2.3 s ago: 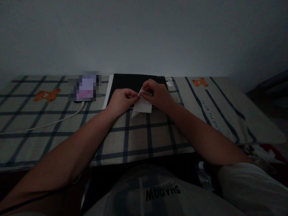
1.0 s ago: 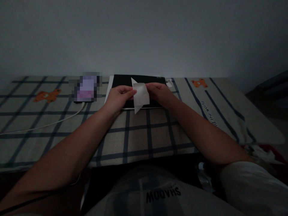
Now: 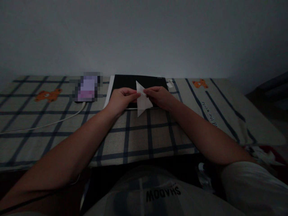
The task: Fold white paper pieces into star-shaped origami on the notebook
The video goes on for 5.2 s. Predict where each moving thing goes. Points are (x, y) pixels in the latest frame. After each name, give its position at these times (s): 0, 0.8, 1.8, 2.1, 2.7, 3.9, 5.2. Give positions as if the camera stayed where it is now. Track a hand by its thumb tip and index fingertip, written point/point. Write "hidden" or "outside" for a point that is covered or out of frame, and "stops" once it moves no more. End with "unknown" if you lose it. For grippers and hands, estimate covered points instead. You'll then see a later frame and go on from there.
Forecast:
white folded origami paper: (143, 100) (144, 99) (136, 87) stops
left hand: (141, 94)/(137, 94) (141, 98)/(139, 96) (133, 89)/(131, 91) (135, 91)/(131, 91) (133, 91)/(131, 89) (137, 94)/(132, 87) (135, 93)/(130, 86)
right hand: (140, 90)/(144, 95) (141, 89)/(144, 93) (144, 87)/(146, 89) (146, 86)/(146, 85) (146, 89)/(148, 90) stops

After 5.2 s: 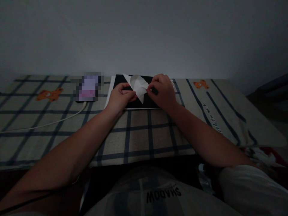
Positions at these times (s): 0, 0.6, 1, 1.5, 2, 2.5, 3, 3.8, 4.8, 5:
white folded origami paper: (139, 86) (138, 86) (138, 86) (136, 86) (134, 87) (131, 84) (132, 84) (133, 84) (134, 86) (135, 86)
left hand: (136, 93)/(131, 86) (136, 93)/(132, 86) (137, 94)/(132, 86) (136, 93)/(131, 86) (138, 93)/(132, 87) (137, 86)/(130, 87) (139, 89)/(132, 87) (140, 89)/(136, 94) (138, 91)/(135, 100) (138, 91)/(135, 101)
right hand: (147, 90)/(148, 91) (143, 90)/(148, 89) (145, 89)/(144, 88) (141, 95)/(141, 95) (140, 96)/(138, 94) (136, 95)/(139, 94) (137, 89)/(144, 96) (135, 88)/(142, 96) (140, 89)/(144, 98) (142, 90)/(144, 99)

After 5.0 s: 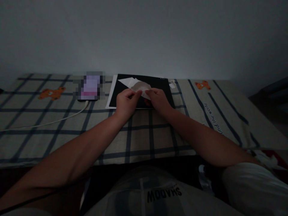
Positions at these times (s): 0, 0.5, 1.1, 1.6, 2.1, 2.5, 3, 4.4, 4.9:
white folded origami paper: (137, 86) (137, 84) (144, 93) (145, 94) (145, 101) (146, 103) (146, 104) (145, 109) (147, 101)
left hand: (140, 91)/(137, 101) (139, 86)/(133, 99) (144, 95)/(139, 102) (143, 98)/(140, 103) (144, 98)/(142, 102) (144, 100)/(144, 103) (144, 96)/(143, 98) (140, 91)/(138, 96) (146, 98)/(144, 99)
right hand: (144, 90)/(146, 99) (143, 86)/(146, 99) (144, 86)/(144, 93) (141, 91)/(147, 96) (144, 88)/(147, 93) (145, 90)/(147, 94) (143, 92)/(146, 95) (139, 95)/(140, 99) (144, 87)/(146, 92)

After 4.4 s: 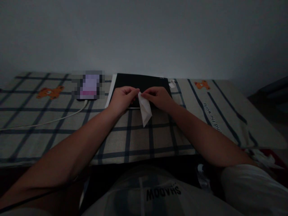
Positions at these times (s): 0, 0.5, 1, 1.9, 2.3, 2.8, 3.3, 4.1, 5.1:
white folded origami paper: (145, 109) (146, 101) (145, 100) (143, 96) (143, 96) (144, 98) (144, 98) (143, 103) (141, 104)
left hand: (139, 90)/(138, 95) (146, 97)/(144, 99) (144, 95)/(143, 98) (142, 95)/(142, 96) (143, 94)/(140, 95) (144, 94)/(141, 96) (143, 93)/(142, 95) (143, 93)/(141, 94) (140, 90)/(138, 91)
right hand: (139, 94)/(140, 98) (144, 87)/(145, 91) (144, 90)/(146, 94) (142, 94)/(144, 97) (142, 92)/(145, 97) (143, 90)/(145, 94) (144, 91)/(145, 92) (142, 93)/(143, 94) (140, 95)/(141, 96)

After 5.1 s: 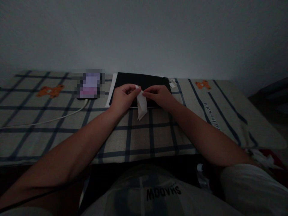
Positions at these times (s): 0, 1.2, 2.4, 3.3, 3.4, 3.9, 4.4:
white folded origami paper: (142, 103) (141, 89) (142, 84) (144, 87) (145, 87) (143, 90) (140, 94)
left hand: (141, 89)/(139, 90) (141, 90)/(138, 92) (143, 92)/(140, 94) (146, 98)/(140, 100) (148, 98)/(140, 99) (142, 90)/(139, 83) (140, 94)/(135, 84)
right hand: (141, 95)/(141, 95) (142, 90)/(144, 94) (142, 92)/(146, 95) (144, 88)/(145, 89) (144, 88)/(146, 90) (144, 89)/(148, 92) (143, 95)/(148, 98)

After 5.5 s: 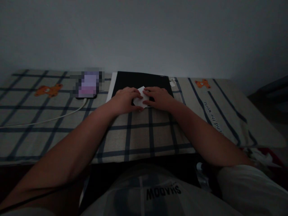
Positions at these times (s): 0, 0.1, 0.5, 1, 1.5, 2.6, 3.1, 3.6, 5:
left hand: (142, 108)/(142, 100) (142, 110)/(142, 100) (144, 109)/(142, 101) (139, 98)/(141, 99) (140, 100)/(139, 97) (139, 103)/(141, 96) (140, 104)/(142, 94) (140, 104)/(142, 95) (140, 103)/(143, 98)
right hand: (144, 102)/(141, 93) (143, 106)/(141, 93) (142, 105)/(141, 93) (148, 96)/(146, 97) (146, 103)/(141, 104) (145, 104)/(144, 104) (150, 95)/(149, 96) (148, 95)/(149, 97) (153, 101)/(148, 103)

